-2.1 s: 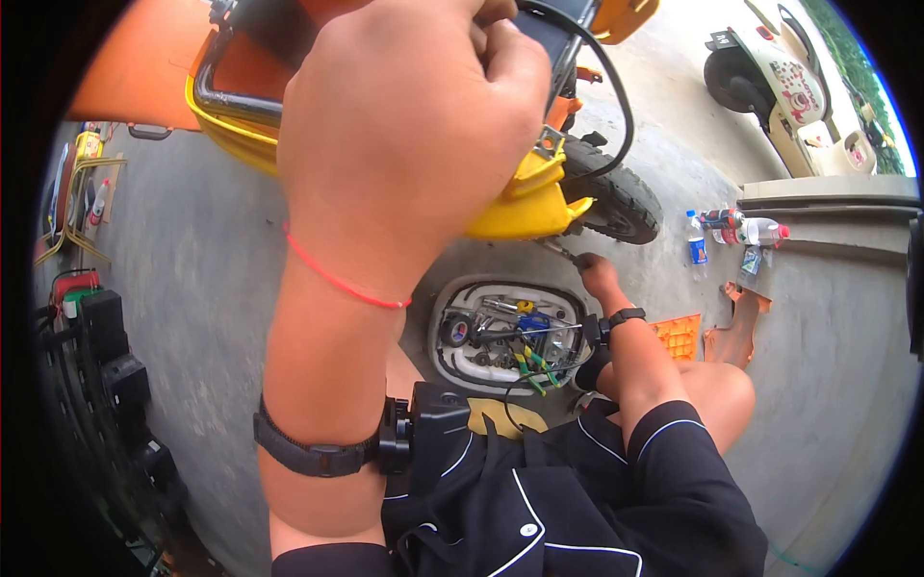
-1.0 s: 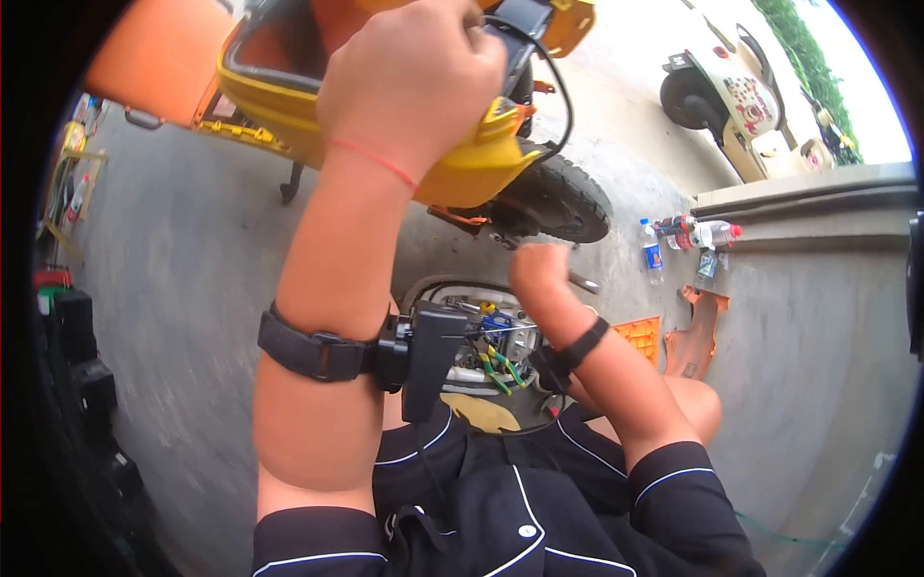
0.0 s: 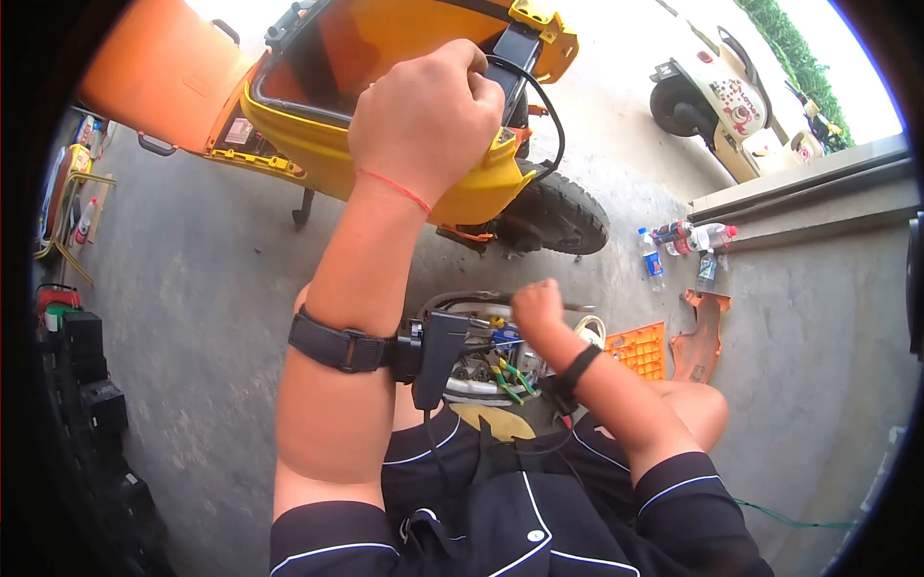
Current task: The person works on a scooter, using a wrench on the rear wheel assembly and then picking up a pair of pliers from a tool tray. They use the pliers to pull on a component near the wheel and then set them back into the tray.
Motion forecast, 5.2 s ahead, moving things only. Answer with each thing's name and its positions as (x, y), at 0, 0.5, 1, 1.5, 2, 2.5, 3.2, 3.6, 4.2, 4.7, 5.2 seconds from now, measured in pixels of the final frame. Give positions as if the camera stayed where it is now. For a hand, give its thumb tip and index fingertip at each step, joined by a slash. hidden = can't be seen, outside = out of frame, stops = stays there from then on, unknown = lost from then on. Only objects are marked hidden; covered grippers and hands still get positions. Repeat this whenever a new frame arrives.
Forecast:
large adjustable wrench: (517, 300) (565, 291) (564, 286) (559, 285) (542, 277) (546, 285) (540, 276) (490, 284) (435, 273) (444, 275) (452, 276)
right hand: (524, 308)/(529, 307) (572, 302)/(571, 293) (569, 294)/(568, 286) (560, 293)/(560, 283) (539, 279)/(545, 276) (542, 290)/(550, 290) (538, 272)/(535, 282) (480, 273)/(475, 278) (423, 268)/(417, 270) (424, 250)/(417, 250) (416, 257)/(409, 256)

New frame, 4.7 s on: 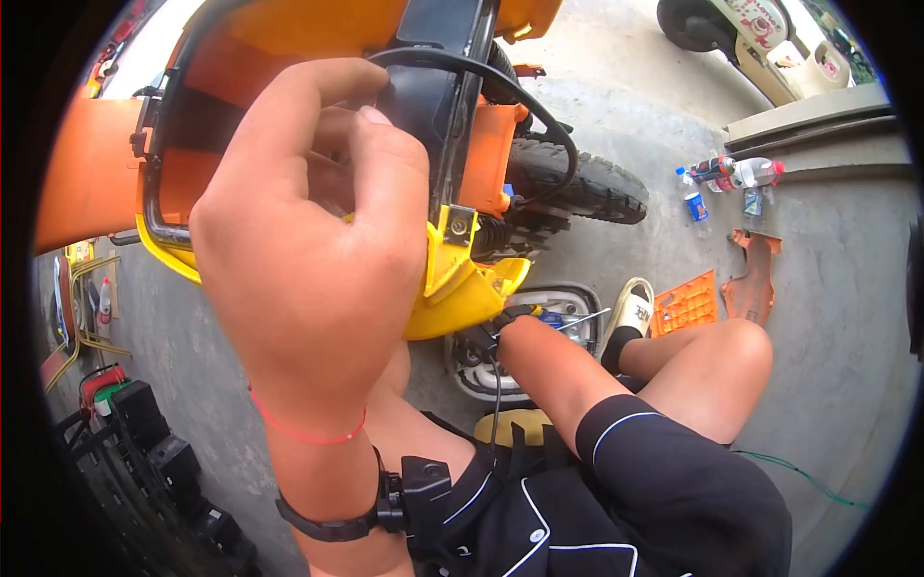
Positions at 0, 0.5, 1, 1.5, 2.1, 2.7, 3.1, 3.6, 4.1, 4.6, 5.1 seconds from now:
large adjustable wrench: (465, 278) (475, 272) (484, 268) (506, 285) (589, 325) (598, 278) (588, 271) (582, 258) (560, 248) (566, 261) (560, 294)
left hand: (367, 122)/(372, 90) (369, 124)/(374, 91) (371, 119)/(373, 89) (371, 119)/(367, 95) (370, 124)/(361, 90) (367, 121)/(357, 89) (358, 119)/(357, 96) (347, 115)/(354, 95) (336, 121)/(344, 96) (337, 118)/(347, 93) (355, 124)/(354, 93)
right hand: (436, 258)/(428, 257) (431, 260)/(423, 259) (464, 264)/(456, 260) (507, 285)/(495, 284) (582, 309)/(581, 309) (598, 290)/(590, 272) (587, 278)/(580, 263) (572, 262)/(571, 251) (555, 251)/(553, 242) (560, 266)/(562, 259) (549, 299)/(548, 283)

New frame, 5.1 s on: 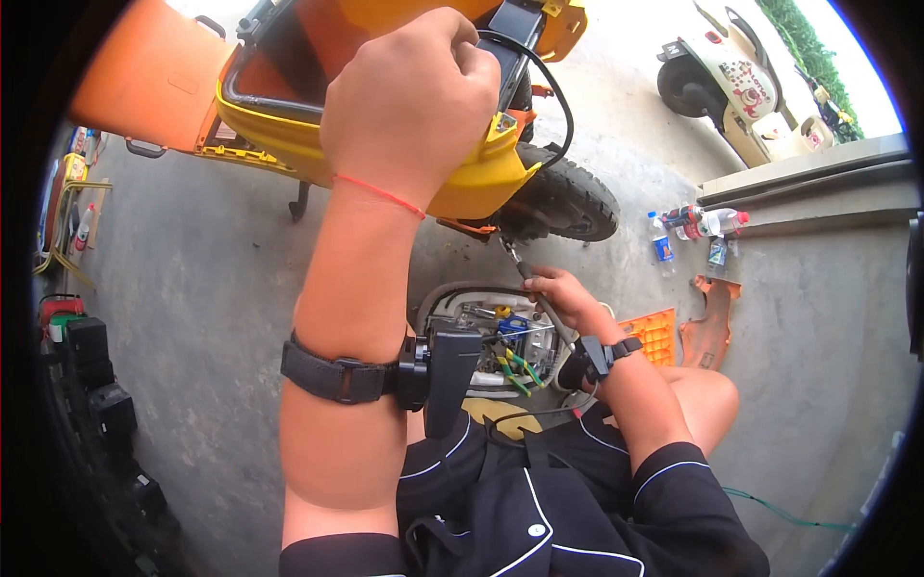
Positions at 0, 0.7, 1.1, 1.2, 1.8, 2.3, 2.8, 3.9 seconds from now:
large adjustable wrench: (534, 286) (464, 279) (443, 258) (448, 257) (471, 255) (462, 263) (482, 296) (540, 302)
right hand: (525, 286)/(524, 277) (461, 266)/(449, 263) (434, 247)/(427, 240) (432, 246)/(426, 240) (451, 248)/(442, 250) (445, 256)/(438, 252) (487, 287)/(478, 281) (535, 305)/(537, 301)

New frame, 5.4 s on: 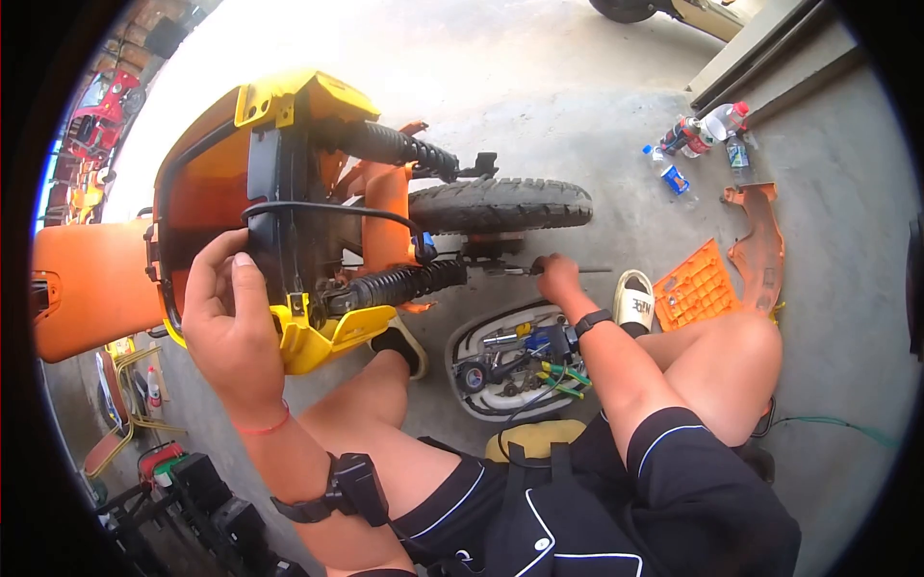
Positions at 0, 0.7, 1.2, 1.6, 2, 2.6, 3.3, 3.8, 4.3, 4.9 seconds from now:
large adjustable wrench: (541, 270) (534, 269) (541, 278) (518, 317) (491, 324) (449, 316) (464, 320) (475, 322) (541, 327) (545, 283)
left hand: (242, 259)/(246, 239) (241, 261)/(246, 240) (242, 259)/(242, 238) (236, 265)/(243, 243) (237, 265)/(244, 241) (240, 262)/(240, 243) (245, 256)/(246, 237) (243, 259)/(244, 235) (242, 266)/(241, 236) (224, 274)/(234, 254)
right hand: (545, 272)/(536, 269) (528, 269)/(523, 266) (543, 283)/(543, 280) (516, 328)/(517, 317) (479, 307)/(470, 314) (446, 296)/(443, 294) (465, 288)/(467, 287) (481, 308)/(475, 306) (521, 321)/(527, 321) (539, 294)/(543, 279)

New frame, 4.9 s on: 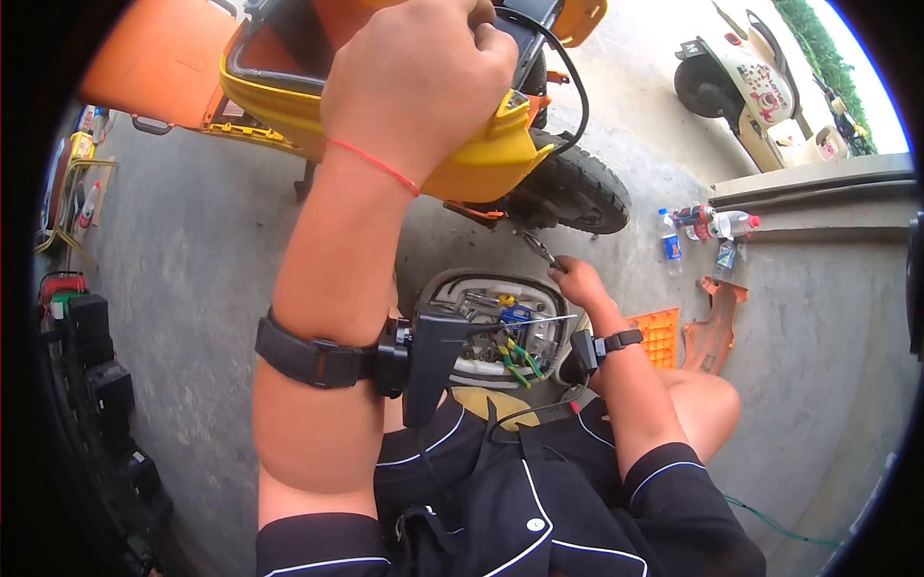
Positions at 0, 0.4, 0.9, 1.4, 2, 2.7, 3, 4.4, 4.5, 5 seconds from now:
large adjustable wrench: (557, 265) (561, 256) (545, 249) (574, 262) (554, 265) (528, 312) (517, 310) (500, 314) stops
left hand: (496, 21)/(481, 21) (506, 24)/(486, 16) (513, 17)/(501, 15) (498, 23)/(478, 29) (493, 25)/(474, 26) (498, 38)/(481, 22) (484, 36)/(471, 22) unknown
right hand: (550, 272)/(555, 261) (552, 261)/(553, 246) (543, 254)/(537, 241) (563, 259)/(559, 250) (537, 262)/(541, 260) (535, 319)/(523, 312) (511, 302)/(506, 288) (519, 252)/(514, 236) stops

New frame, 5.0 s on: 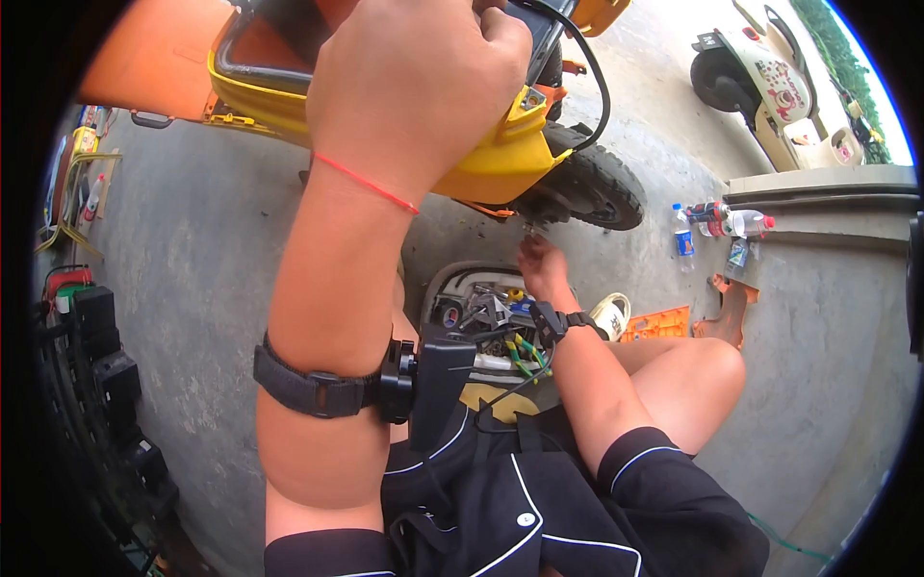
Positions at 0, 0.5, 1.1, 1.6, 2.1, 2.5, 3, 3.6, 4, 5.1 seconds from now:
small metal axle bracket: hidden hidden hidden hidden (534, 223) (534, 223) (528, 224) (539, 221) (542, 220) (526, 254)
left hand: (523, 9)/(496, 0) (497, 10)/(479, 8) (504, 9)/(485, 5) (509, 14)/(489, 3) (501, 17)/(490, 8) (499, 14)/(488, 6) (498, 18)/(489, 12) (478, 16)/(478, 5) (463, 4)/(457, 5) (489, 3)/outside
right hand: (530, 247)/(527, 230) (541, 231)/(529, 222) (536, 228)/(527, 223) (528, 233)/(527, 231) (521, 222)/(521, 219) (517, 220)/(514, 220) (520, 222)/(516, 215) (525, 221)/(522, 215) (523, 221)/(520, 215) (524, 245)/(519, 238)

